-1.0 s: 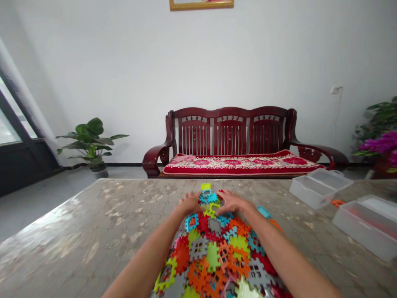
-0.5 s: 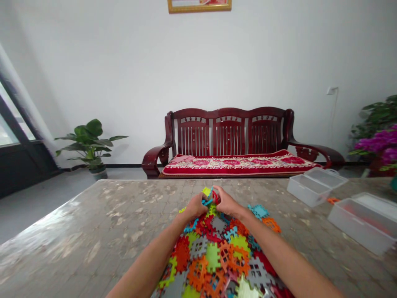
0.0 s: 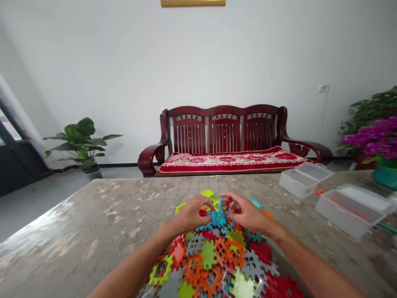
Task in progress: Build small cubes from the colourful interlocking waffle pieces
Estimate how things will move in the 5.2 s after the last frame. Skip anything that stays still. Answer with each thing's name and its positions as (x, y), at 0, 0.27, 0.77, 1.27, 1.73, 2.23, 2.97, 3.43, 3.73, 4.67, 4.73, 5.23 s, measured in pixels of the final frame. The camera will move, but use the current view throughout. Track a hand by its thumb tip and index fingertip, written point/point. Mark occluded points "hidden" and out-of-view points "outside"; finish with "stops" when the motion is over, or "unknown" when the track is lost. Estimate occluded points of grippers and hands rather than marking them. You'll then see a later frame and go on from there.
pile of colourful interlocking waffle pieces: (214, 255) (214, 257) (214, 259) (216, 261) (216, 259) (218, 255) (216, 264) (217, 282) (211, 277) (222, 244) (222, 244) (224, 248)
left hand: (207, 217)/(211, 209) (194, 207)/(189, 198) (202, 220)/(200, 209) (204, 220)/(208, 203) (208, 203)/(214, 196) (206, 209)/(216, 200) (199, 204)/(207, 195) (163, 239)/(162, 215) outside/(158, 276) (172, 258)/(161, 230) (176, 252)/(165, 227) (190, 218)/(183, 205)
right hand: (230, 216)/(219, 196) (252, 203)/(244, 197) (245, 219)/(243, 207) (242, 209)/(235, 208) (237, 205)/(235, 192) (232, 215)/(225, 204) (236, 208)/(229, 202) (226, 229)/(223, 205) outside/(221, 263) (268, 212)/(268, 207) (265, 213)/(265, 208) (243, 204)/(241, 200)

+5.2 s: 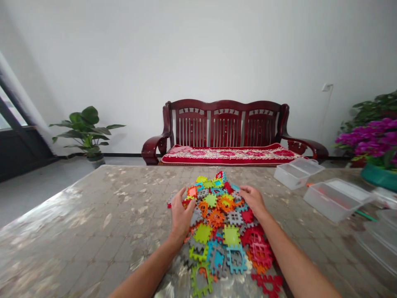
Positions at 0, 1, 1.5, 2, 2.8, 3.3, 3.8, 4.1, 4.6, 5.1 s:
pile of colourful interlocking waffle pieces: (220, 225) (219, 224) (218, 218) (216, 215) (212, 211) (209, 203) (208, 208) (209, 209) (204, 203) (202, 203)
left hand: (192, 200)/(186, 189) outside/(204, 236) (221, 259)/(230, 228) (210, 218)/(222, 198) outside/(242, 250) (226, 239)/(233, 226) (216, 193)/(216, 193) (204, 185)/(206, 179) (228, 243)/(230, 220) (227, 224)/(232, 222)
right hand: (239, 191)/(238, 188) (249, 221)/(248, 210) (241, 214)/(242, 202) (226, 190)/(223, 185) outside/(257, 239) (242, 243)/(236, 229) (229, 197)/(224, 194) (226, 194)/(226, 177) (237, 224)/(236, 203) (235, 211)/(231, 198)

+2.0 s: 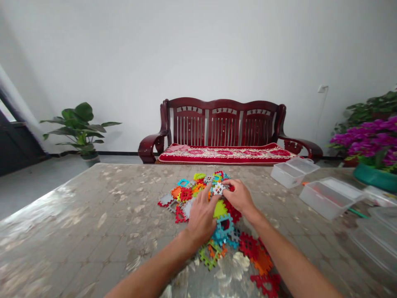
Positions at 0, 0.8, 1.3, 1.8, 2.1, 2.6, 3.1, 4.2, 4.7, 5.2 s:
pile of colourful interlocking waffle pieces: (214, 214) (210, 210) (206, 202) (206, 207) (207, 208) (201, 202) (200, 201) (205, 209) stops
left hand: (207, 216)/(220, 197) outside/(239, 248) (224, 237)/(230, 224) (214, 191)/(214, 191) (202, 184)/(204, 178) (225, 241)/(227, 218) (224, 223)/(229, 221) (176, 182)/(179, 178) (197, 255)/(204, 219) (178, 182)/(180, 176)
right hand: (224, 189)/(221, 183) outside/(254, 237) (239, 241)/(233, 227) (226, 195)/(222, 193) (223, 192)/(224, 176) (234, 223)/(234, 201) (232, 209)/(229, 197) (230, 183)/(229, 180) (245, 205)/(246, 196) (236, 172)/(234, 173)

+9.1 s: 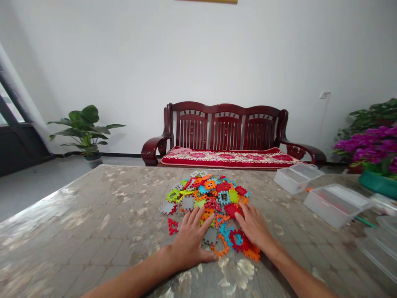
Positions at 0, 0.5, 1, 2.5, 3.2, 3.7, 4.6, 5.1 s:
left hand: (218, 263)/(214, 217) (221, 249)/(218, 217) (219, 230)/(221, 212) (210, 260)/(222, 222) (209, 232)/(218, 223) (203, 195)/(208, 184) (197, 234)/(206, 230) (201, 230)/(208, 225)
right hand: (238, 213)/(238, 204) (231, 211)/(232, 201) (227, 213)/(225, 200) (255, 261)/(233, 219) (250, 230)/(236, 219) (228, 194)/(221, 186) (264, 259)/(255, 241) (251, 258)/(246, 246)

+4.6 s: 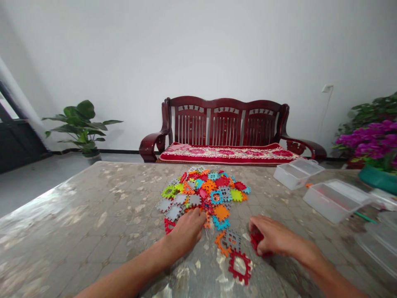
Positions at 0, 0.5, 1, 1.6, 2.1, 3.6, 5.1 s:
left hand: (195, 230)/(204, 226) (199, 226)/(206, 221) (216, 227)/(222, 213) (218, 222)/(222, 214) (204, 190)/(208, 192) (215, 226)/(219, 222) (175, 180)/(178, 176)
right hand: (262, 254)/(254, 236) (249, 254)/(244, 242) (235, 270)/(230, 236) (241, 250)/(233, 234) (229, 203)/(226, 197) (223, 219)/(221, 214) (226, 174)/(227, 168)

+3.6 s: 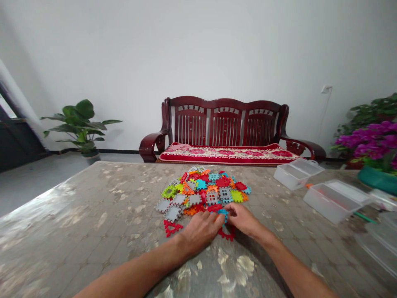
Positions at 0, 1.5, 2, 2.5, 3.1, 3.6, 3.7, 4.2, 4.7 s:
pile of colourful interlocking waffle pieces: (205, 199) (203, 199) (202, 201) (208, 202) (206, 209) (202, 211) (202, 211) (206, 215) (206, 215)
left hand: (215, 227)/(220, 222) (176, 180)/(178, 176) (178, 174)/(184, 179) (206, 166)/(206, 165) (202, 174)/(205, 172) (170, 187)/(171, 181) (174, 184)/(176, 181) (176, 181)/(179, 179) (178, 190)/(179, 183)
right hand: (224, 219)/(222, 215) (227, 174)/(227, 169) (225, 182)/(223, 180) (237, 184)/(234, 180) (236, 188)/(231, 186) (219, 172)/(219, 173) (218, 175)/(217, 176) (240, 181)/(233, 178) (236, 190)/(234, 184)

